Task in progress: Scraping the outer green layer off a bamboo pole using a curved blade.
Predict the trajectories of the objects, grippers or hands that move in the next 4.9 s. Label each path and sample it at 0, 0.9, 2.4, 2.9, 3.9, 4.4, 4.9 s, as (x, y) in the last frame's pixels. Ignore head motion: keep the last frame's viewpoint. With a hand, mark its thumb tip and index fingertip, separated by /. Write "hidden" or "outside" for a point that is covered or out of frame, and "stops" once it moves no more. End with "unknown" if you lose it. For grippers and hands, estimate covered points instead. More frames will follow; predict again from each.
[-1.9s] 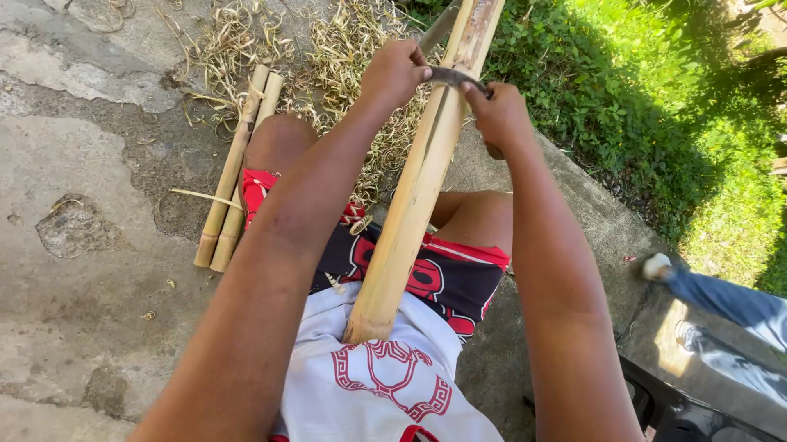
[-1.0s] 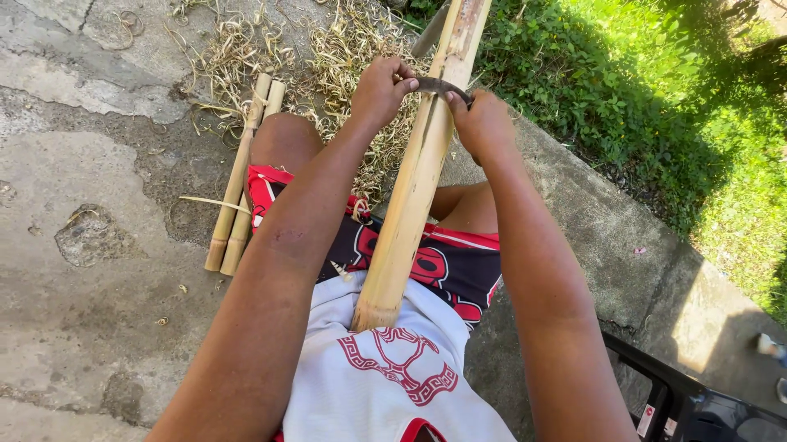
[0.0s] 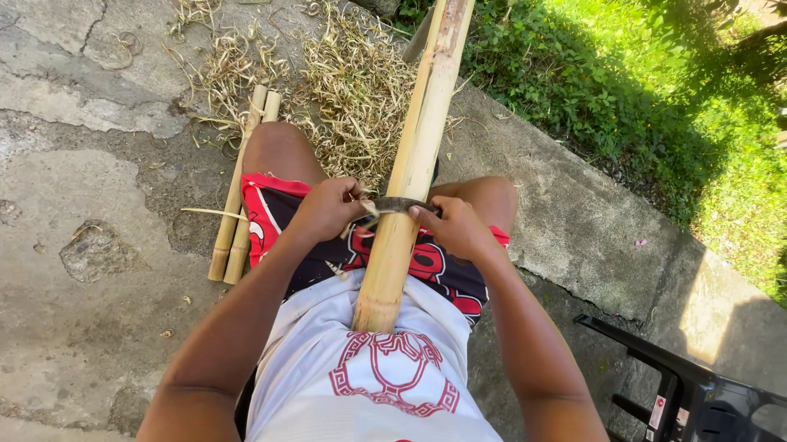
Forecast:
curved metal blade: (398, 204) (409, 28) (403, 179) (404, 132) (414, 117) (381, 236) (373, 220)
left hand: (371, 209)/(359, 205) (393, 33)/(382, 40) (377, 178)/(361, 180) (378, 136)/(363, 134) (384, 119)/(372, 116) (342, 234)/(333, 232) (296, 144)/(297, 141)
right hand: (414, 210)/(428, 220) (419, 25)/(442, 42) (414, 187)/(428, 200) (420, 140)/(435, 150) (428, 127)/(443, 139) (394, 248)/(408, 252) (394, 238)/(396, 252)

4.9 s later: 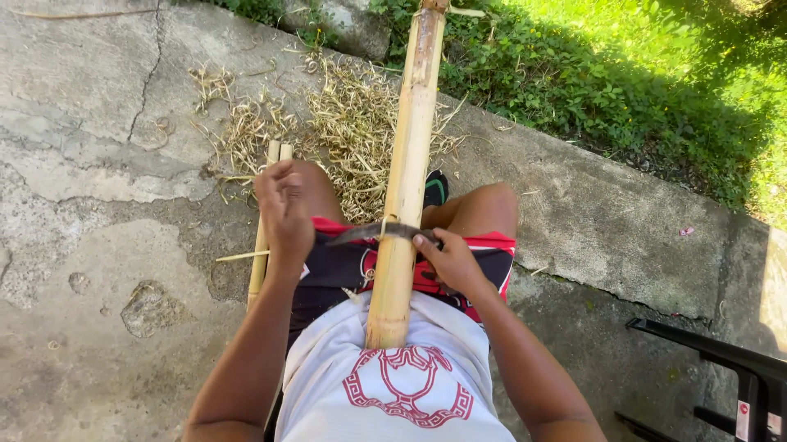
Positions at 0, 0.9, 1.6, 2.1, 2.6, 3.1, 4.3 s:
curved metal blade: (393, 230) (417, 48) (431, 24) (435, 25) (431, 51) (427, 73) (423, 24)
left hand: (304, 176)/(307, 173) (402, 34)/(391, 36) (421, 12)/(410, 10) (424, 14)/(413, 11) (421, 39)/(409, 37) (414, 62)/(401, 60) (408, 15)/(394, 14)
right hand: (416, 242)/(423, 255) (428, 60)/(435, 79) (441, 33)/(443, 55) (445, 34)/(443, 57) (442, 57)/(442, 82) (437, 83)/(439, 105) (439, 28)/(443, 45)

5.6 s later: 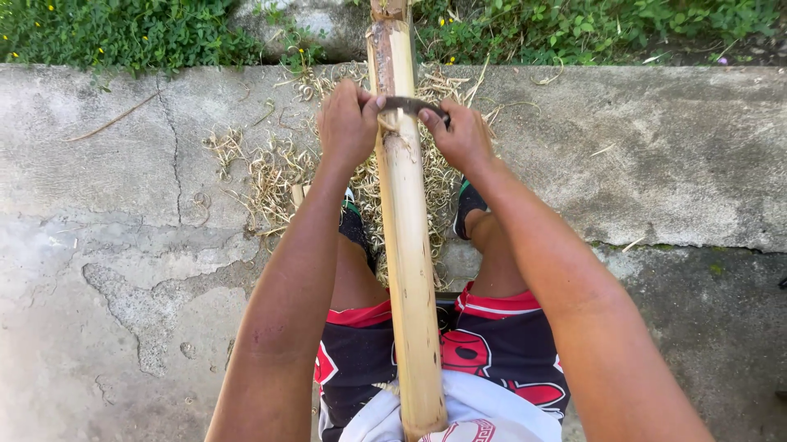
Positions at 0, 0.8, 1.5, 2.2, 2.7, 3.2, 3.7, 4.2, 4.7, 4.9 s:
curved metal blade: (406, 104) (380, 42) (375, 38) (379, 53) (381, 73) (380, 108) (375, 109) (364, 24) (364, 22) (365, 30)
left hand: (381, 98)/(365, 108) (353, 41)/(343, 54) (349, 37)/(337, 48) (352, 51)/(340, 59) (357, 70)/(344, 78) (354, 108)/(342, 116) (350, 116)/(338, 126) (343, 32)/(332, 43) (342, 27)/(334, 34) (342, 32)/(331, 41)
right hand: (421, 112)/(439, 129) (396, 47)/(409, 58) (392, 40)/(415, 49) (393, 55)/(413, 67) (399, 74)/(416, 92) (395, 111)/(416, 120) (391, 112)/(413, 119) (375, 26)/(404, 32) (377, 20)/(406, 24) (379, 28)/(412, 43)

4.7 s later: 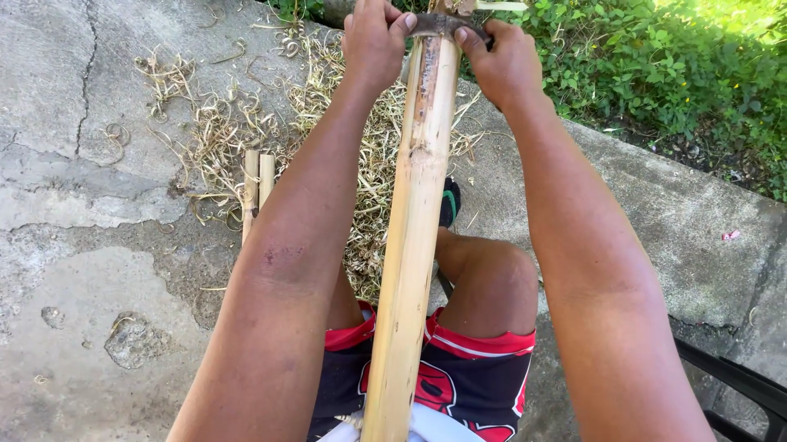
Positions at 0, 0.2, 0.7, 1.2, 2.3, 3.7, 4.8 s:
curved metal blade: (439, 25) (438, 34) (430, 81) (426, 114) (432, 7) (431, 82) (437, 81)
left hand: (411, 18)/(397, 21) (411, 25)/(393, 27) (406, 71)/(392, 75) (400, 108)/(384, 113) (407, 5)/(397, 13) (404, 81)/(391, 86) (413, 71)/(399, 74)
right hand: (461, 32)/(480, 46) (460, 41)/(480, 67) (449, 89)/(470, 107) (444, 120)/(465, 132) (452, 12)/(478, 30) (443, 92)/(476, 106) (450, 100)/(467, 104)

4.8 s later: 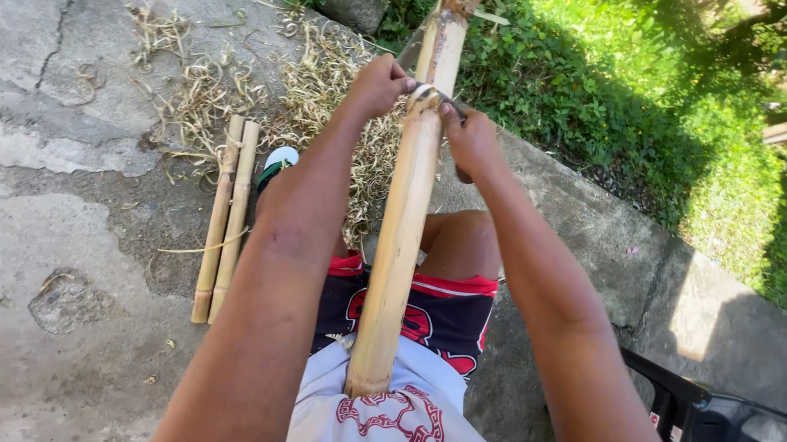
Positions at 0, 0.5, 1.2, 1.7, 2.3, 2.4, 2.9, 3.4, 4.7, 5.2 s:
curved metal blade: (433, 95) (424, 102) (428, 106) (424, 103) (430, 91) (431, 94) (432, 26) (426, 28) (421, 93) (422, 59)
left hand: (413, 83)/(399, 84) (398, 109)/(384, 114) (406, 99)/(392, 100) (410, 97)/(399, 98) (408, 89)/(395, 92) (410, 87)/(398, 90) (413, 24)/(401, 24) (409, 23)/(395, 27) (400, 93)/(386, 97) (403, 63)/(390, 72)
right hand: (446, 110)/(453, 119) (437, 105)/(451, 122) (443, 112)/(458, 127) (440, 115)/(447, 142) (446, 94)/(466, 113) (447, 93)/(467, 109) (446, 33)/(464, 54) (442, 37)/(461, 58) (432, 94)/(455, 107) (436, 61)/(458, 77)

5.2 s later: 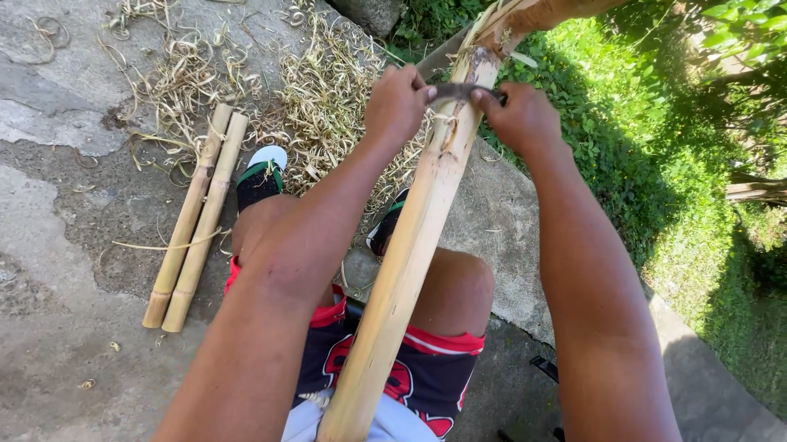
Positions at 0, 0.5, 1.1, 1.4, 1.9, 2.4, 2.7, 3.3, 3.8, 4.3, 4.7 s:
curved metal blade: (457, 91) (460, 48) (455, 78) (445, 100) (432, 129) (439, 128) (434, 155) (458, 106) (467, 48) (458, 81) (444, 125)
left hand: (436, 92)/(418, 98) (438, 44)/(423, 45) (435, 72)/(418, 70) (425, 97)/(407, 99) (410, 127)/(394, 128) (417, 118)/(405, 116) (408, 157)/(394, 162) (436, 104)/(421, 107) (444, 46)/(431, 49) (434, 74)/(419, 80) (417, 123)/(403, 130)
right hand: (473, 99)/(491, 118) (477, 54)/(497, 71) (472, 86)/(491, 105) (460, 109)/(482, 126) (447, 135)/(465, 147) (455, 138)/(471, 161) (453, 153)/(474, 158) (473, 118)/(493, 135) (486, 55)/(509, 75) (473, 88)/(494, 106) (460, 131)/(478, 140)

